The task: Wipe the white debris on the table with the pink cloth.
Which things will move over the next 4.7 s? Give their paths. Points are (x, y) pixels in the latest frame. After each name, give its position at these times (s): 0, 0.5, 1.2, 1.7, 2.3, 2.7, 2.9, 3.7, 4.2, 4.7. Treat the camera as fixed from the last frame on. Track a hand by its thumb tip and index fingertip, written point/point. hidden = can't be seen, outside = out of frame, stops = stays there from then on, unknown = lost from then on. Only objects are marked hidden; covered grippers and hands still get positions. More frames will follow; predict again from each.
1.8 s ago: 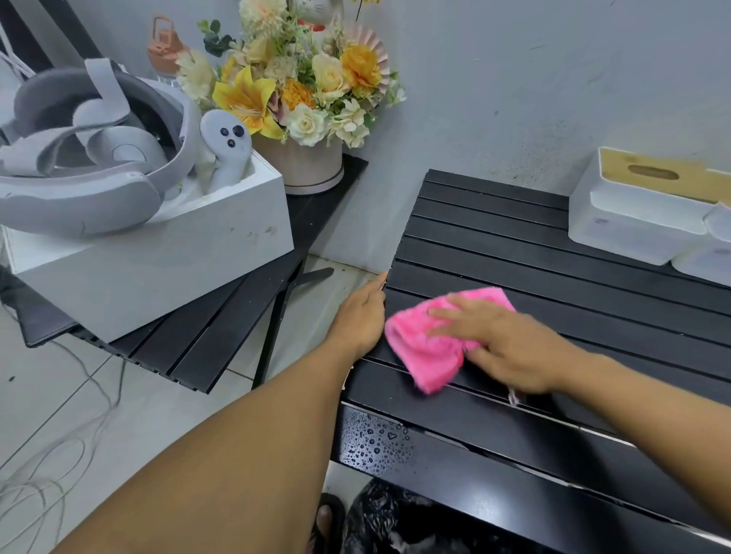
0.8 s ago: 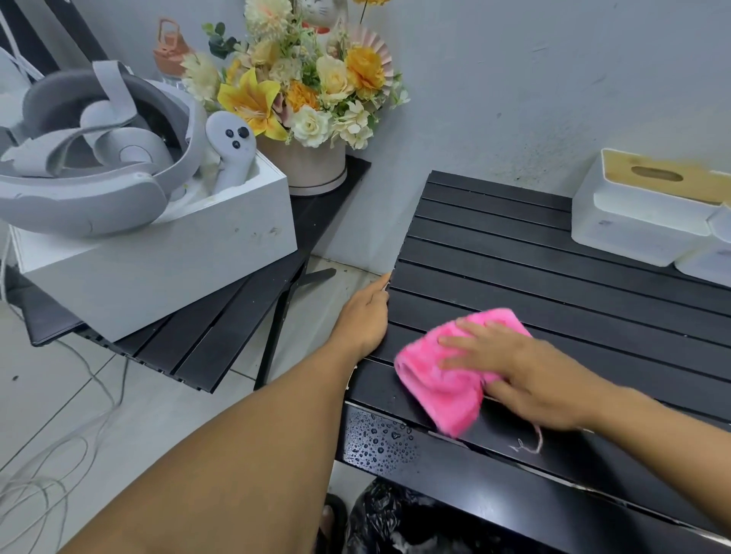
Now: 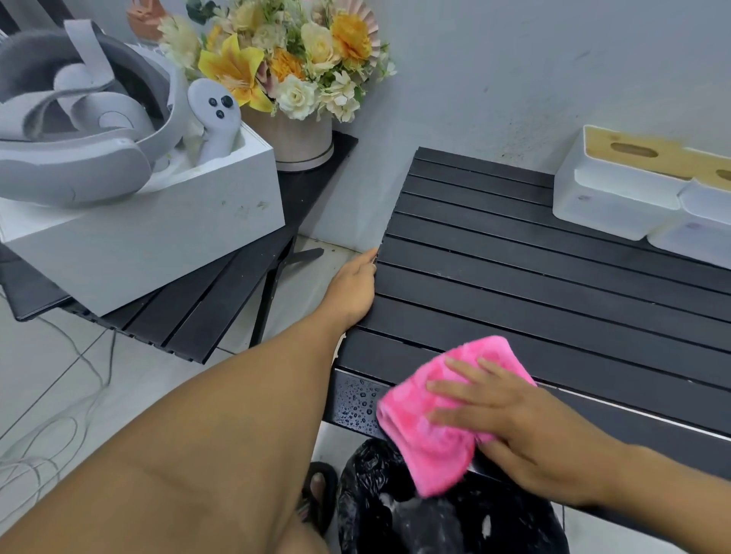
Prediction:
pink cloth: (450, 407) (430, 278) (448, 407) (420, 378) (373, 401) (413, 374) (358, 368) (380, 344) (477, 460) (340, 388)
left hand: (367, 266)/(391, 246) (373, 262)/(396, 256) (370, 265)/(383, 248) (362, 292)/(369, 270) (368, 288)/(370, 283) (371, 291)/(374, 286) (371, 292)/(370, 284) (371, 294)/(372, 306) (368, 292)/(372, 290) (368, 290)/(373, 295)
right hand: (478, 431)/(432, 414) (438, 289)/(409, 266) (476, 415)/(431, 398) (450, 402)/(403, 379) (404, 423)/(358, 409) (438, 386)/(394, 366) (382, 389)/(338, 370) (402, 365)/(358, 343) (510, 478)/(456, 460) (365, 408)/(320, 388)

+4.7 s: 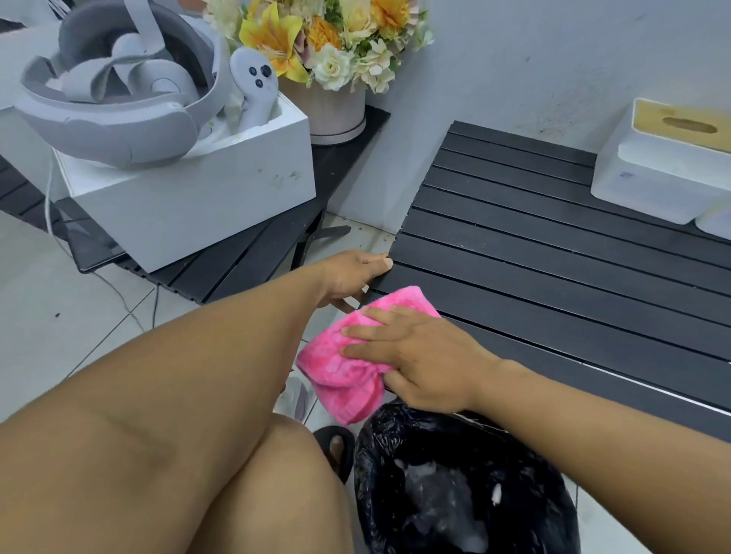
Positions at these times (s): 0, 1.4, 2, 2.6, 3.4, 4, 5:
pink cloth: (363, 348) (449, 328) (443, 265) (477, 333) (466, 296) (449, 260) (430, 325)
left hand: (393, 260)/(398, 267) (401, 269)/(402, 267) (390, 342)/(387, 359) (389, 340)/(391, 340) (399, 311)/(384, 309) (402, 297)/(389, 299) (397, 295)/(382, 301)
right hand: (386, 368)/(345, 347) (478, 349)/(430, 323) (443, 277)/(423, 250) (499, 354)/(453, 327) (493, 315)/(453, 295) (456, 281)/(431, 256) (436, 346)/(406, 311)

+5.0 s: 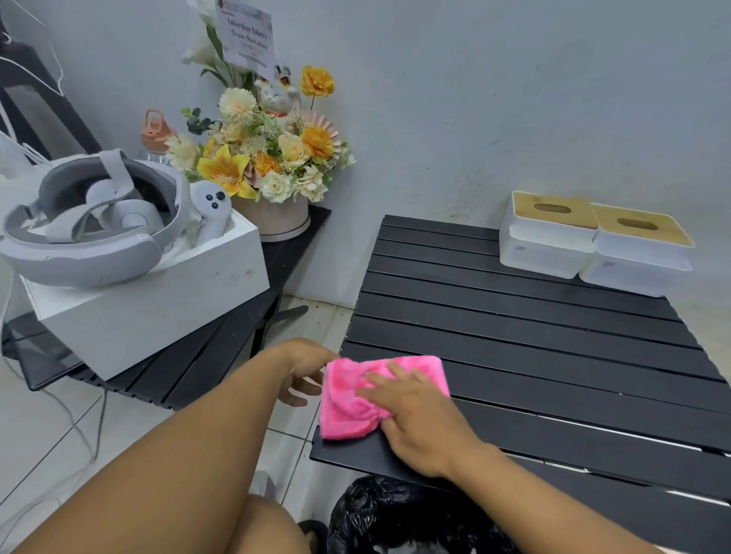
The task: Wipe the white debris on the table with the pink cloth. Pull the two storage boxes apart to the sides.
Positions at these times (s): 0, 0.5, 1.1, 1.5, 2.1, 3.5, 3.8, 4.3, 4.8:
pink cloth: (377, 392) (414, 466) (538, 390) (421, 423) (668, 421) (652, 441) (660, 443) (684, 465) (684, 465)
left hand: (348, 369)/(335, 376) (357, 372)/(337, 382) (352, 359)/(342, 374) (351, 354)/(338, 371) (386, 362)/(367, 337) (441, 380)/(423, 342) (450, 393)/(433, 354) (449, 376)/(435, 347) (532, 263)/(526, 248)
right hand: (384, 411)/(355, 382) (450, 486)/(403, 479) (563, 417)/(529, 381) (454, 459)/(414, 423) (702, 457)/(682, 430) (653, 437)/(658, 395) (651, 440)/(653, 400) (539, 364)/(549, 340) (553, 335)/(558, 322)

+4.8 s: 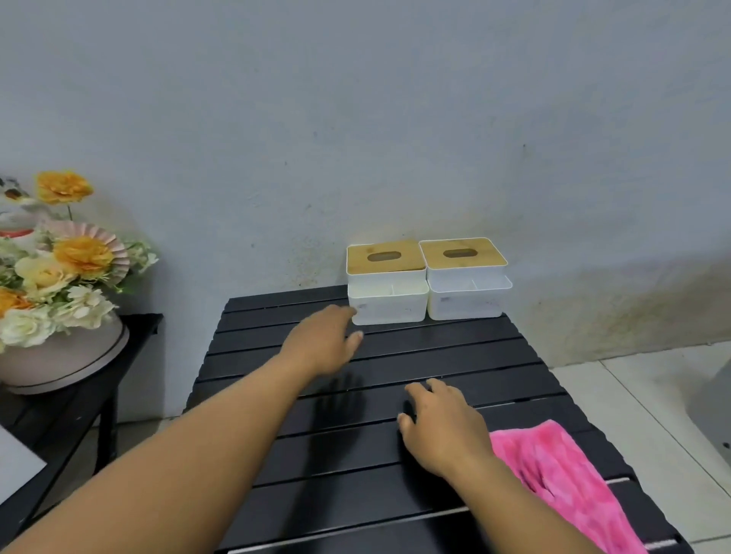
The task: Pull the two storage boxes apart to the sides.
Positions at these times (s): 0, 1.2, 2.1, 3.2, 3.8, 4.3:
white storage box with wooden lid: (387, 281) (281, 312) (286, 311) (298, 308) (301, 310) (303, 312)
white storage box with wooden lid: (466, 278) (422, 300) (414, 295) (408, 297) (407, 300) (406, 303)
left hand: (361, 332)/(356, 312) (282, 336)/(267, 345) (288, 336)/(284, 330) (293, 335)/(313, 319) (298, 336)/(317, 322) (300, 337)/(318, 327)
right hand: (401, 407)/(407, 386) (414, 313)/(419, 317) (427, 309)/(409, 299) (423, 312)/(399, 307) (430, 317)/(404, 314) (431, 321)/(405, 317)

